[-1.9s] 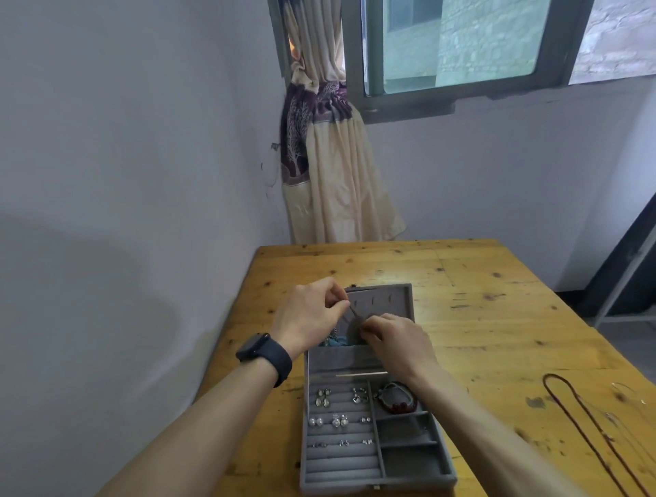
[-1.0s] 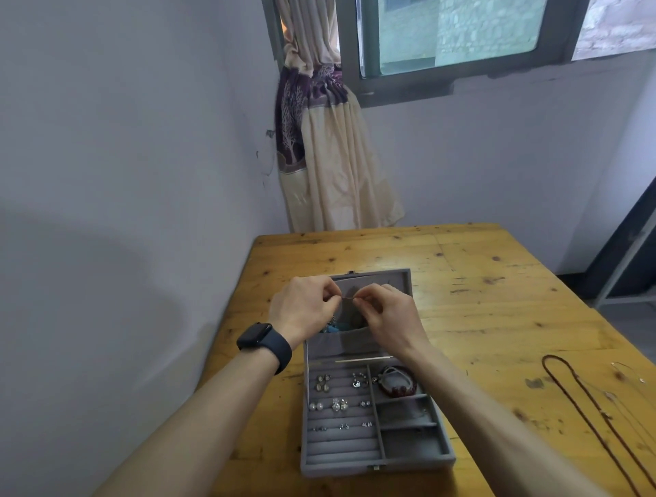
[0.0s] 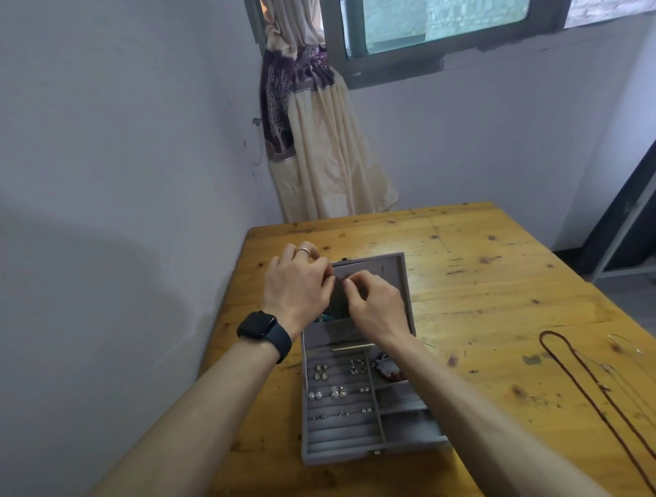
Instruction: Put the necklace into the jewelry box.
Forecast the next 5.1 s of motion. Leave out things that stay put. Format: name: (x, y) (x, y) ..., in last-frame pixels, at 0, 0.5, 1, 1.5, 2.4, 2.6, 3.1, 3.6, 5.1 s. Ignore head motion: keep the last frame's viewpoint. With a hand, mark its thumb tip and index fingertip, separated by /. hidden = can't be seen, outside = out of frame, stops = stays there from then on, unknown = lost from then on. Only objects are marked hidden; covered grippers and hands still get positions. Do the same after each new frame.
brown cord necklace: (339, 282) (339, 285) (336, 281) (334, 278) (341, 292) (341, 294) (340, 298) (341, 295) (340, 293)
dark red beaded necklace: (598, 402) (598, 402) (598, 402) (598, 402) (598, 402) (598, 402) (598, 402) (598, 402) (641, 460)
left hand: (331, 272)/(323, 271) (328, 279)/(318, 280) (326, 271)/(319, 265) (325, 273)/(323, 263) (326, 277)/(319, 270) (325, 278)/(320, 276) (326, 279)/(328, 278) (324, 284)/(324, 263) outside/(612, 492)
right hand: (347, 278)/(346, 284) (346, 277)/(346, 289) (347, 272)/(348, 285) (346, 272)/(348, 288) (365, 312)/(366, 302) (361, 310)/(362, 309) (355, 314)/(357, 309) (364, 326)/(361, 318) outside

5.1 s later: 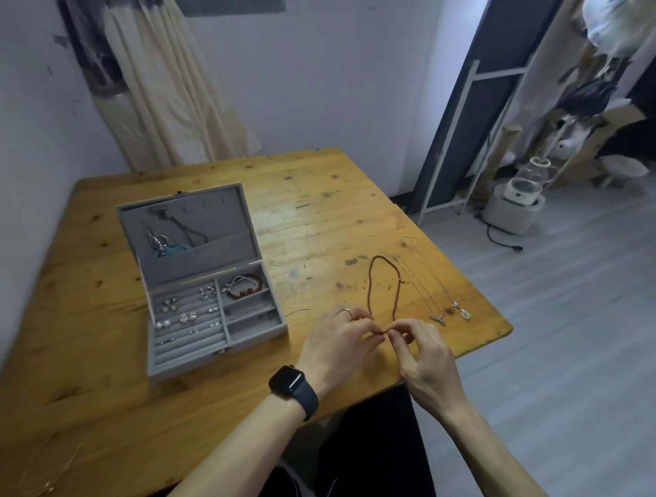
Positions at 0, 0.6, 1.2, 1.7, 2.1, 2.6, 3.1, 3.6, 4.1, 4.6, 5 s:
dark red beaded necklace: (383, 294) (316, 264) (202, 213) (176, 204) (194, 205) (203, 217) (199, 220) (194, 222) (200, 227) stops
left hand: (383, 334)/(381, 326) (259, 205)/(261, 209) (136, 146)/(136, 150) (140, 134)/(141, 138) (162, 129)/(162, 134) (196, 177)/(195, 179) (191, 196)/(188, 195) (182, 206)/(178, 188) (180, 203)/(176, 186) (186, 207)/(182, 183) (265, 243)/(264, 211)
right hand: (391, 334)/(388, 333) (360, 281)/(359, 294) (260, 242)/(259, 251) (222, 225)/(230, 229) (221, 228)/(230, 217) (210, 215)/(215, 207) (196, 203)/(203, 209) (197, 205)/(207, 214) (206, 237)/(218, 231) (215, 244)/(215, 232) (298, 255)/(296, 239)

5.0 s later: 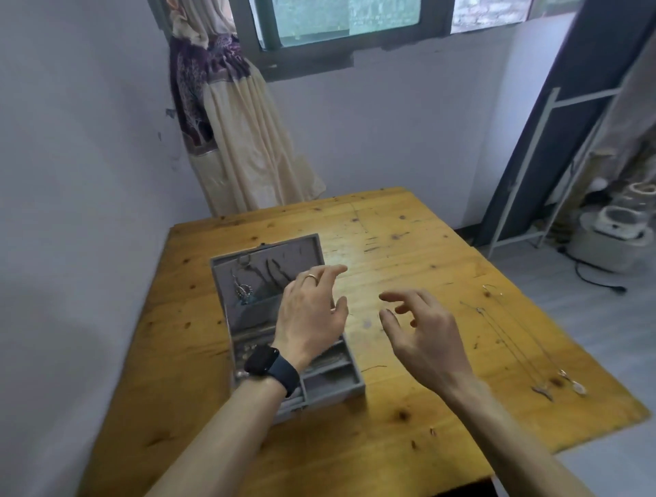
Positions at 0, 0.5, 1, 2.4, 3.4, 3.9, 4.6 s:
thin chain necklace with oval pendant: (536, 341) (536, 341) (533, 339) (386, 282) (307, 291) (317, 295) (337, 287)
left hand: (344, 297)/(343, 264) (465, 388)/(462, 358) (464, 391)/(460, 364) (385, 296)/(379, 304) (238, 278)/(252, 284) (256, 311)/(264, 318) (309, 253)/(314, 244)
right hand: (381, 313)/(378, 295) (573, 393)/(572, 379) (574, 385)/(573, 387) (415, 252)/(416, 249) (357, 314)/(353, 318) (370, 285)/(364, 286) (314, 240)/(317, 246)

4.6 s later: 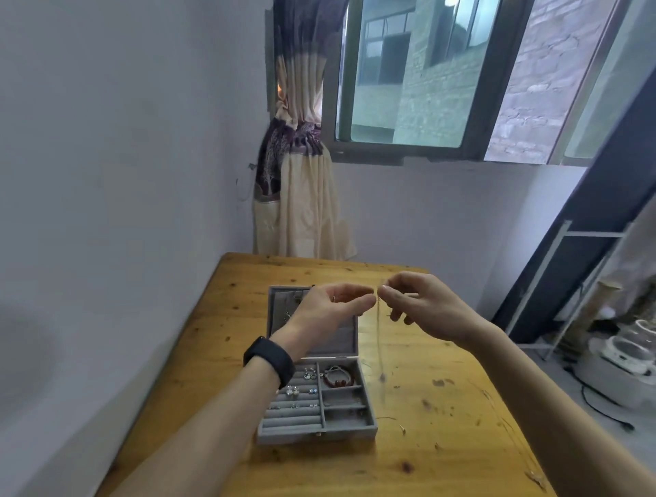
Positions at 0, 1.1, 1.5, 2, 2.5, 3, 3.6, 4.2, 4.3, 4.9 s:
thin chain necklace with oval pendant: (379, 330) (345, 326) (331, 313) (336, 282) (339, 295) (339, 294) (337, 297) (335, 299) (335, 299) (334, 307)
left hand: (373, 297)/(374, 292) (315, 333)/(306, 349) (293, 290)/(292, 303) (320, 234)/(321, 238) (344, 261)/(343, 263) (345, 264)/(343, 265) (338, 290)/(336, 290) (334, 296)/(331, 295) stops
right hand: (378, 288)/(377, 294) (383, 310)/(382, 317) (378, 330)/(378, 333) (346, 315)/(345, 311) (334, 324)/(337, 321) (333, 327)/(340, 328) (339, 294)/(337, 302) (340, 296)/(341, 304) (339, 296)/(342, 306) (340, 308)/(342, 318)

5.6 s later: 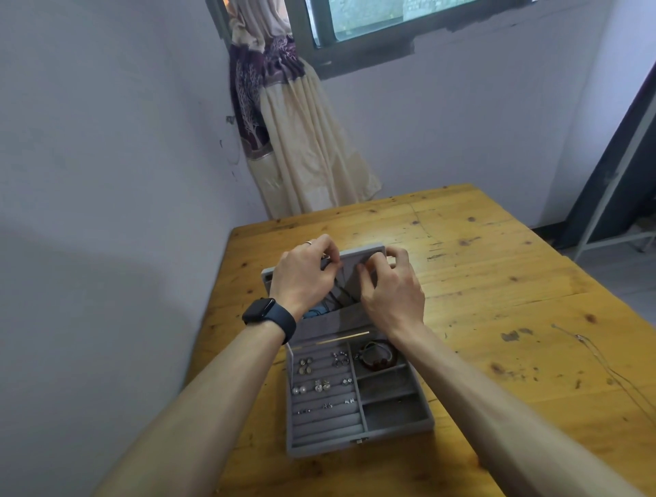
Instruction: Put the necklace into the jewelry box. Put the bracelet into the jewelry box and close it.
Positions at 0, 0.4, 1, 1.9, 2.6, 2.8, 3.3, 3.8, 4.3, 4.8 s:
thin gold bangle bracelet: hidden hidden hidden outside outside outside outside outside (257, 494) (452, 412)
left hand: (337, 261)/(336, 260) (339, 261)/(336, 259) (339, 273)/(335, 264) (339, 270)/(332, 254) (326, 268)/(324, 247) (310, 287)/(309, 267) (198, 449)/(199, 423) outside/(191, 470) outside/(189, 468) (348, 405)/(362, 364)
right hand: (361, 266)/(369, 272) (361, 276)/(368, 281) (362, 292)/(373, 295) (363, 293)/(371, 291) (377, 304)/(380, 301) (377, 329)/(379, 320) (291, 466)/(287, 456) outside outside (456, 427)/(449, 414)

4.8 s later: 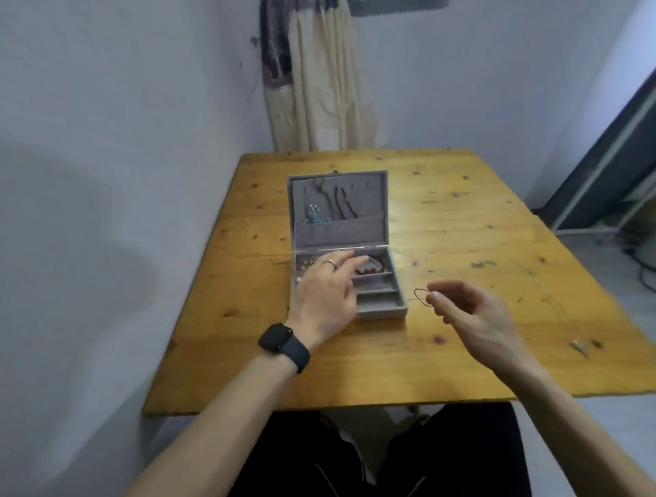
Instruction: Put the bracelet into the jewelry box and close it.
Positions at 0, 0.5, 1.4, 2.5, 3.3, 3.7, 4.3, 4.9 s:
thin gold bangle bracelet: (424, 297) (529, 250) (519, 224) stops
thin chain necklace with whale-tail pendant: (564, 320) (564, 320) (564, 320) (564, 320) (560, 308) (542, 261) (494, 193) (492, 197)
left hand: (346, 282)/(362, 255) (489, 247)/(486, 233) (491, 239)/(486, 220) (526, 264)/(526, 251) (529, 271)/(525, 273) (503, 230)/(504, 230) (460, 188)/(459, 186) (463, 201)/(462, 200)
right hand: (429, 295)/(425, 288) (538, 233)/(534, 232) (537, 210)/(534, 214) (572, 302)/(578, 297) (574, 344)/(585, 345) (573, 293)/(577, 292) (517, 199)/(522, 196) (525, 195)/(519, 192)

